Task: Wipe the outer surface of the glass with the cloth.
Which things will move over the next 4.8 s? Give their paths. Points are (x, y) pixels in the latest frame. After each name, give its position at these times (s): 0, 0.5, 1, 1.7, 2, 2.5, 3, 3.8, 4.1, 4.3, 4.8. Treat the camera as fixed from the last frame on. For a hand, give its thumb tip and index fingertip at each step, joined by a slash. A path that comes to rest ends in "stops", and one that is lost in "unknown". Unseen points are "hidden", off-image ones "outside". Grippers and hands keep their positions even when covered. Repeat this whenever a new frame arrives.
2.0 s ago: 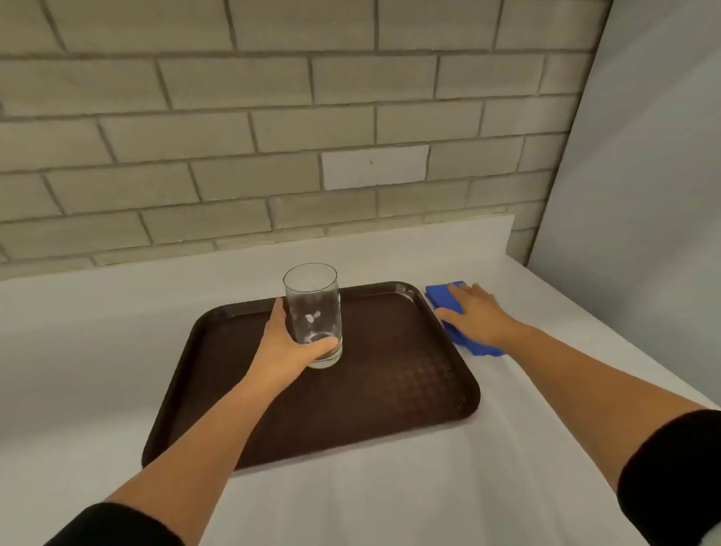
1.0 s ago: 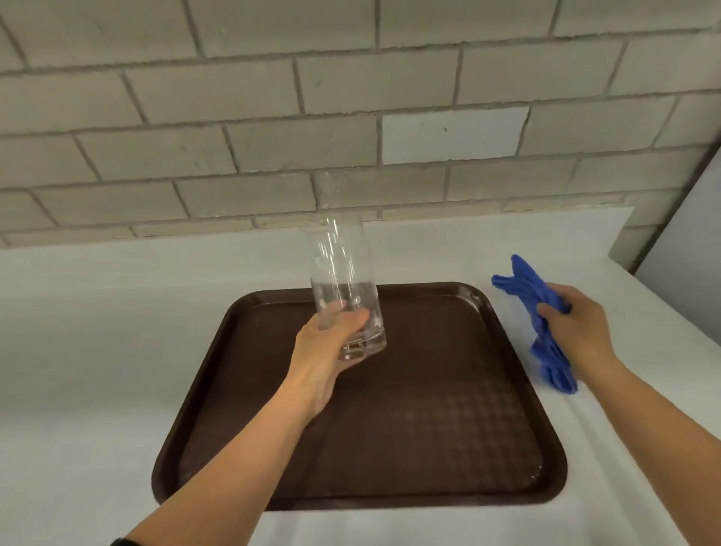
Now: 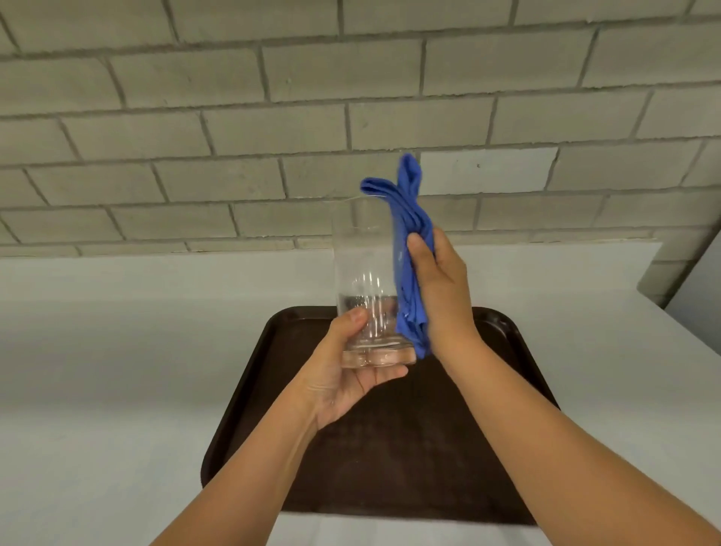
clear drinking glass: (371, 279) (391, 278) (429, 273) (385, 267) (394, 282) (412, 284) (404, 271) (388, 277) (388, 272) (389, 281) (377, 277)
blue cloth: (410, 257) (424, 326) (431, 344) (400, 251) (429, 270) (430, 335) (449, 313) (387, 305) (386, 310) (405, 259) (392, 249)
left hand: (376, 323)/(407, 313) (403, 314)/(423, 323) (429, 281)/(368, 233) (385, 276)/(417, 280) (403, 333)/(422, 312) (420, 308)/(423, 295) (439, 340)/(364, 263) (406, 341)/(385, 330) (412, 331)/(376, 295) (418, 332)/(372, 284) (415, 322)/(367, 277)
right hand: (407, 233)/(393, 209) (419, 311)/(430, 263) (454, 289)/(417, 282) (370, 264)/(382, 192) (424, 223)/(435, 191) (446, 297)/(430, 282) (464, 278)/(432, 273) (400, 331)/(368, 312) (403, 334)/(368, 314) (415, 276)/(388, 256) (374, 263)/(366, 231)

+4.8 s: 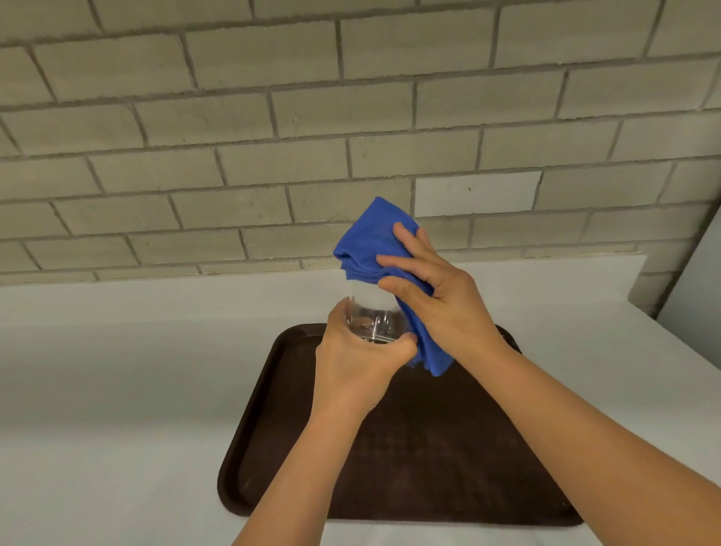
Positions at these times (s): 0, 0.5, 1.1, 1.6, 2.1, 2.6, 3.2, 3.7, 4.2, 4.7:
clear drinking glass: (380, 293) (373, 300) (382, 296) (396, 289) (401, 289) (409, 294) (401, 281) (397, 271) (395, 284) (393, 298)
blue cloth: (392, 268) (380, 269) (407, 264) (426, 303) (443, 296) (441, 311) (445, 302) (420, 246) (412, 256) (425, 311)
left hand: (415, 333)/(370, 293) (420, 351)/(351, 299) (417, 341)/(380, 303) (417, 336)/(391, 299) (455, 321)/(380, 263) (425, 313)/(425, 303) (450, 305)/(372, 258) (439, 309)/(353, 234) (430, 312)/(384, 264) (421, 331)/(386, 275)
right hand: (377, 281)/(369, 253) (369, 267)/(393, 219) (400, 240)/(413, 196) (434, 253)/(428, 238) (421, 249)/(442, 213) (446, 256)/(428, 249) (462, 246)/(435, 227) (414, 208)/(426, 157) (396, 235)/(406, 183) (420, 301)/(429, 252)

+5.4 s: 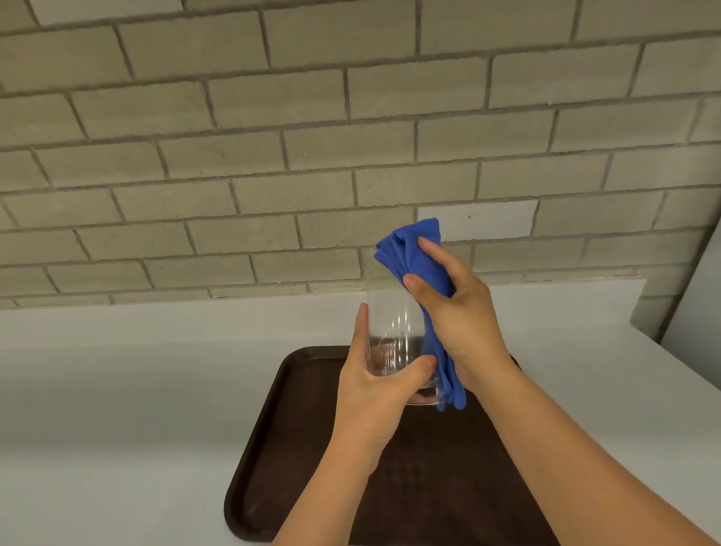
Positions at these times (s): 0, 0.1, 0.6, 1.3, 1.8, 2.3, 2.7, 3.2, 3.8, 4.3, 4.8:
clear drinking glass: (398, 322) (394, 324) (387, 334) (388, 332) (383, 335) (374, 331) (384, 310) (395, 310) (391, 320) (387, 332) (390, 329)
blue cloth: (426, 299) (422, 322) (415, 332) (418, 313) (386, 339) (405, 343) (414, 385) (429, 366) (407, 286) (419, 352) (412, 340)
left hand: (433, 362)/(366, 297) (429, 359)/(366, 298) (429, 355)/(359, 297) (430, 370)/(361, 307) (417, 370)/(383, 320) (411, 370)/(346, 316) (414, 352)/(361, 286) (406, 304)/(383, 298) (407, 343)/(406, 306) (405, 361)/(422, 347) (393, 333)/(394, 323)
right hand: (403, 274)/(412, 234) (400, 304)/(414, 266) (391, 328)/(390, 302) (389, 279)/(392, 260) (377, 355)/(361, 354) (402, 296)/(396, 282) (427, 347)/(419, 319) (420, 340)/(423, 313) (400, 240)/(399, 209) (410, 367)/(410, 313) (394, 345)/(408, 299)

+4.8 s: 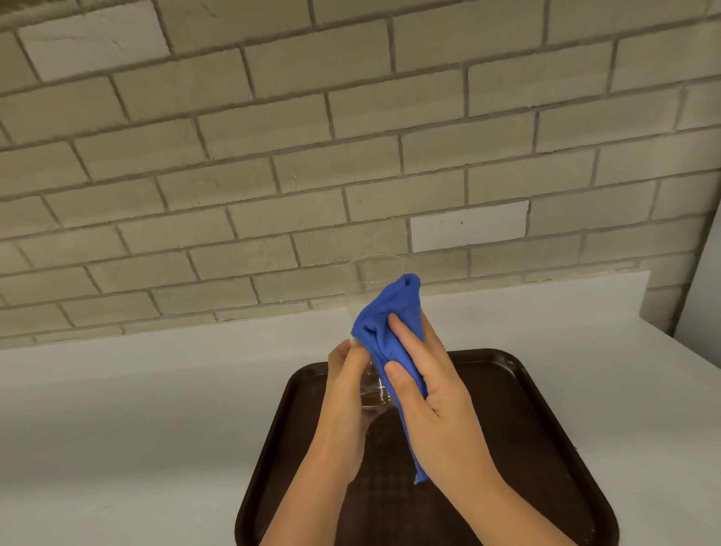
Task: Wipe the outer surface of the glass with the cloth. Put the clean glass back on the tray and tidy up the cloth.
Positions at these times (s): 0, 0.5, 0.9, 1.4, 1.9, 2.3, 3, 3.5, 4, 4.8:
clear drinking glass: (381, 343) (372, 339) (384, 347) (373, 352) (375, 311) (393, 335) (398, 391) (394, 379) stops
blue cloth: (398, 355) (395, 317) (420, 391) (409, 394) (410, 319) (423, 361) (569, 370) (555, 372) (587, 344) (616, 427)
left hand: (381, 348)/(388, 336) (381, 363)/(406, 343) (400, 357)/(402, 339) (404, 380)/(387, 351) (392, 329)/(403, 324) (408, 359)/(412, 345) (427, 428)/(387, 383) (429, 410)/(361, 355) (589, 293)/(573, 283) (568, 355)/(553, 366)
right hand: (382, 360)/(389, 315) (380, 272)/(382, 239) (430, 351)/(405, 330) (411, 358)/(389, 326) (400, 272)/(399, 242) (419, 320)/(417, 291) (601, 323)/(576, 305) (583, 321)/(559, 301) (623, 326)/(619, 297) (610, 376)/(616, 390)

